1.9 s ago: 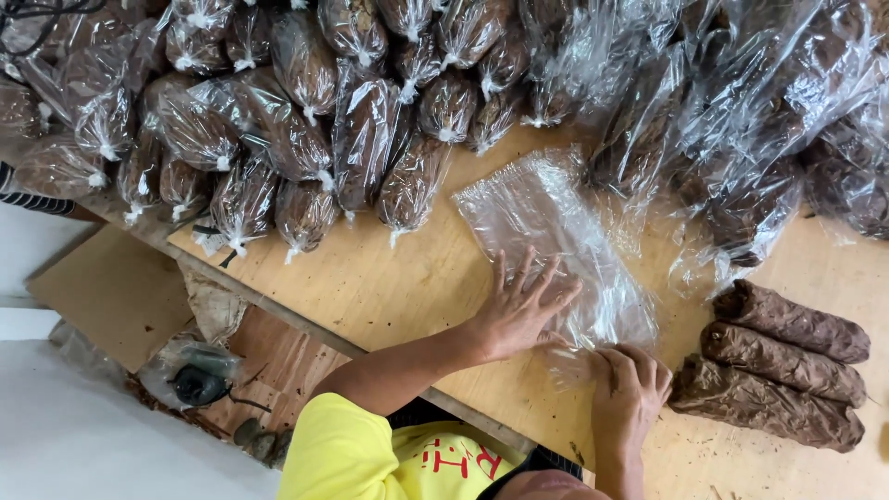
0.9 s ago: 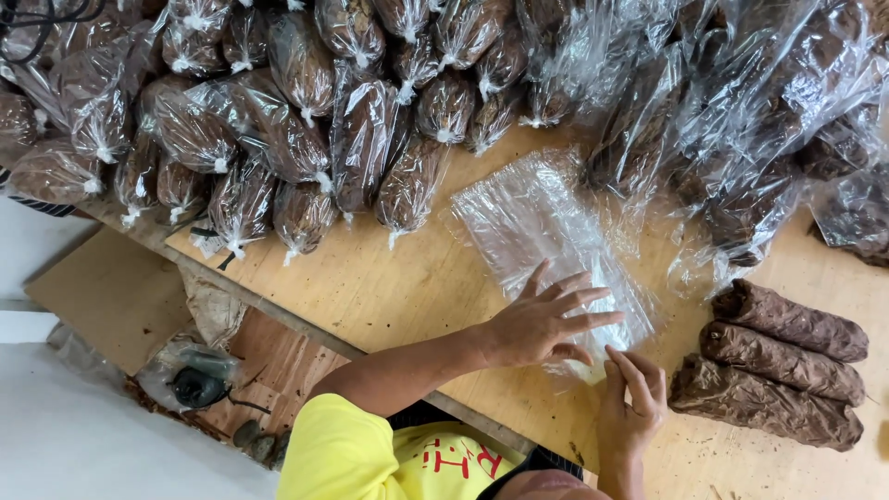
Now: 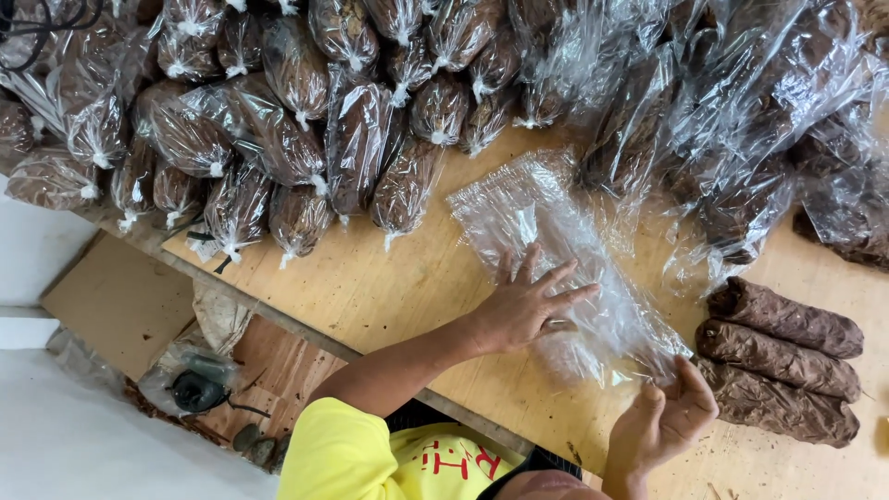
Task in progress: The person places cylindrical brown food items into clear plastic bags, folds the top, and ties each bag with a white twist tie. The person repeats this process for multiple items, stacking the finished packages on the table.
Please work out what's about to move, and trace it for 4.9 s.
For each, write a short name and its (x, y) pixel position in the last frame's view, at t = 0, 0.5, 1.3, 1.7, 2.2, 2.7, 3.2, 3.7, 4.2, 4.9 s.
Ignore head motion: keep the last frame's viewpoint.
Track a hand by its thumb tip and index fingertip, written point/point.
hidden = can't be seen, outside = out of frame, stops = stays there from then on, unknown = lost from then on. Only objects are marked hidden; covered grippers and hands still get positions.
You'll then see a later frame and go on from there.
clear plastic bag: (581, 278) (600, 279) (601, 311) (598, 313) (596, 318) (609, 312) (578, 304) (573, 284) (574, 297) (587, 317)
left hand: (575, 327)/(596, 283) (552, 297)/(605, 291) (557, 281)/(571, 278) (518, 244)/(517, 234) (506, 243)/(507, 232) (504, 228)/(504, 228) (457, 213)/(532, 205) (492, 228)/(503, 188) (496, 227)/(500, 226) (502, 234)/(491, 252)
right hand: (656, 387)/(685, 379) (680, 403)/(660, 350) (689, 380)/(678, 386) (702, 386)/(686, 394) (684, 384)/(695, 383) (675, 384)/(710, 371) (614, 393)/(626, 365) (627, 379)/(630, 370) (665, 379)/(658, 384) (686, 385)/(678, 389)

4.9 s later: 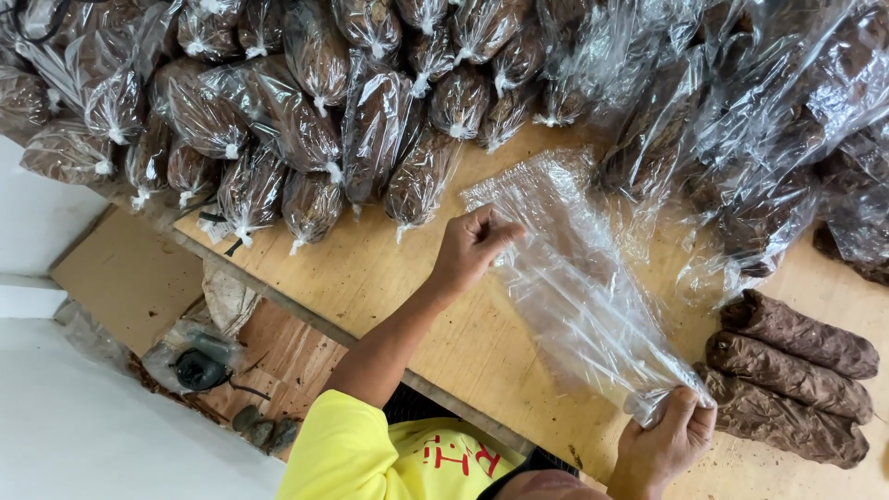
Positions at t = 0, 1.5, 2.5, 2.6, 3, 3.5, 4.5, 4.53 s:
clear plastic bag: (594, 317) (604, 319) (580, 314) (589, 307) (581, 303) (592, 306) (577, 293) (575, 293)
left hand: (514, 228)/(501, 246) (530, 255)/(532, 248) (525, 224)/(521, 235) (525, 224)/(523, 230) (522, 223)/(519, 226) (522, 233)/(529, 216) (522, 220)/(515, 221) (523, 219)/(514, 220)
right hand: (690, 390)/(682, 393) (681, 383)/(685, 396) (686, 382)/(669, 399) (683, 380)/(673, 389) (671, 385)/(663, 397) (675, 386)/(675, 397) (669, 368)/(672, 383) (668, 367)/(673, 385)

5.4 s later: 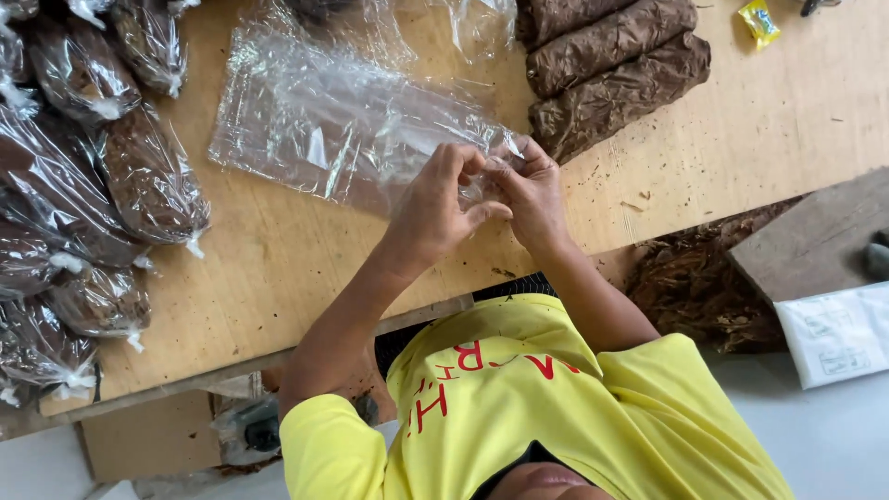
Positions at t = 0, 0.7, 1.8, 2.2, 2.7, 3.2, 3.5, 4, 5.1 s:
clear plastic bag: (382, 136) (358, 127) (369, 123) (366, 123) (355, 121) (343, 132) (337, 131) (325, 138) (322, 129)
brown cylindrical leaf roll: (621, 97) (621, 97) (620, 99) (617, 133) (613, 152) (596, 183) (585, 203) (491, 192) (460, 202)
left hand: (503, 204)/(478, 170) (416, 159)/(441, 135) (393, 169)/(416, 181) (401, 161)/(414, 179) (392, 154)/(401, 176) (391, 157)/(397, 178) (389, 160)/(397, 164) (392, 179)/(403, 136) (397, 183)/(387, 124)
right hand: (479, 161)/(492, 156) (464, 190)/(447, 169) (613, 111)/(604, 74) (591, 145)/(629, 107) (586, 171)/(593, 109) (563, 201)/(580, 138) (568, 213)/(566, 155) (491, 207)/(496, 157) (450, 217)/(451, 167)

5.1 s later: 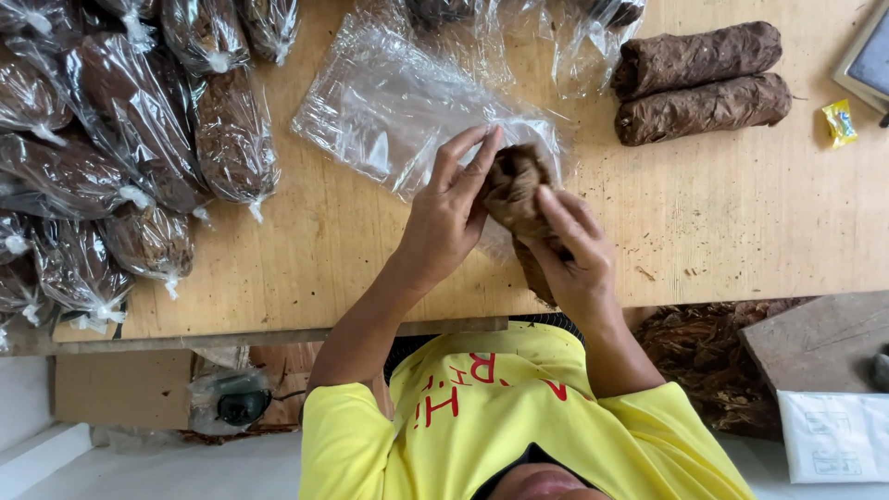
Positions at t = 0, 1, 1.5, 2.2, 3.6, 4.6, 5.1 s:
clear plastic bag: (431, 125) (452, 136) (455, 145) (445, 132) (488, 189) (505, 222) (500, 220)
brown cylindrical leaf roll: (535, 222) (546, 227) (533, 234) (509, 254) (490, 224) stops
left hand: (481, 191)/(499, 134) (520, 232)/(562, 216) (506, 249)/(545, 238) (457, 118)/(414, 73) (525, 216)/(479, 178) (506, 251)/(453, 181) (526, 225)/(499, 185)
right hand: (523, 235)/(544, 188) (561, 197)/(564, 157) (551, 209)/(558, 175) (523, 228)/(513, 208) (486, 245)/(487, 203) (480, 240)/(482, 189) (481, 238)/(484, 181)

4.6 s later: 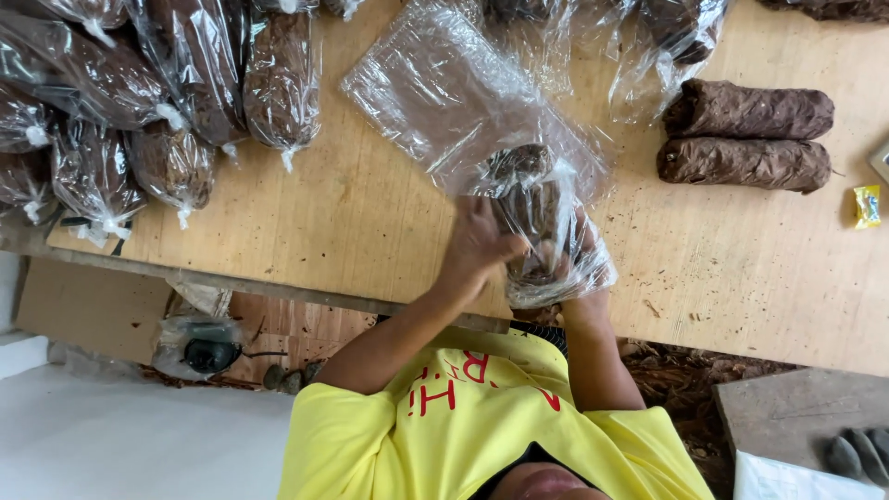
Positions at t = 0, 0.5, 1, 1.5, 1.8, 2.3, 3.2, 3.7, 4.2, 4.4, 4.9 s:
clear plastic bag: (542, 226) (536, 224) (527, 226) (536, 219) (538, 221) (509, 141) (602, 252) (596, 232) (542, 195) (536, 200) (524, 204)
brown cylindrical leaf roll: (531, 229) (523, 228) (516, 230) (525, 222) (524, 227) (492, 138) (586, 278) (552, 269) (501, 229) (493, 230) (487, 222)
left hand: (541, 255)/(500, 174) (565, 234)/(541, 189) (470, 180)/(483, 177) (486, 190)/(490, 157) (538, 217)/(547, 215) (452, 91)/(461, 91) (571, 324)/(591, 341) (519, 290)/(572, 146) (511, 250)/(531, 202) (506, 242)/(518, 207) (506, 204)/(509, 194)
right hand: (510, 239)/(524, 189) (511, 237)/(527, 182) (510, 239)/(529, 180) (521, 233)/(543, 168) (533, 228)/(560, 164) (591, 235)/(624, 168) (617, 218)/(605, 192) (683, 152)/(663, 145) (830, 109)/(782, 54) (643, 196)/(657, 112) (653, 115)/(669, 109)

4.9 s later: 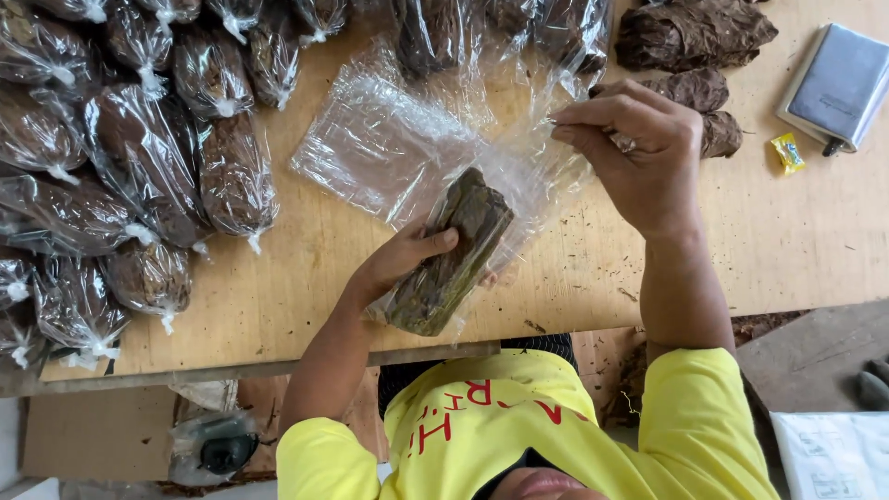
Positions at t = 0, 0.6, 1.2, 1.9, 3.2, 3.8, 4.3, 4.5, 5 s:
clear plastic bag: (472, 229) (468, 240) (480, 237) (466, 234) (512, 264) (516, 366) (494, 345) (479, 342) (491, 336)
brown cylindrical leaf roll: (449, 253) (452, 257) (461, 259) (452, 253) (490, 293) (506, 386) (482, 364) (471, 361) (484, 356)
left hand: (457, 234)/(464, 223) (456, 232)/(474, 227) (449, 214)/(481, 221) (467, 228)/(480, 210) (510, 277)/(509, 235) (520, 366)/(522, 348) (516, 369)/(533, 304) (526, 350)/(526, 325) (545, 350)/(540, 328)
right hand: (552, 128)/(561, 121) (546, 179)/(515, 168) (503, 185)/(489, 179) (511, 199)/(462, 170) (616, 191)/(574, 180) (512, 282)/(511, 295) (498, 275)/(470, 247) (467, 260)/(441, 239) (490, 231)/(469, 215)

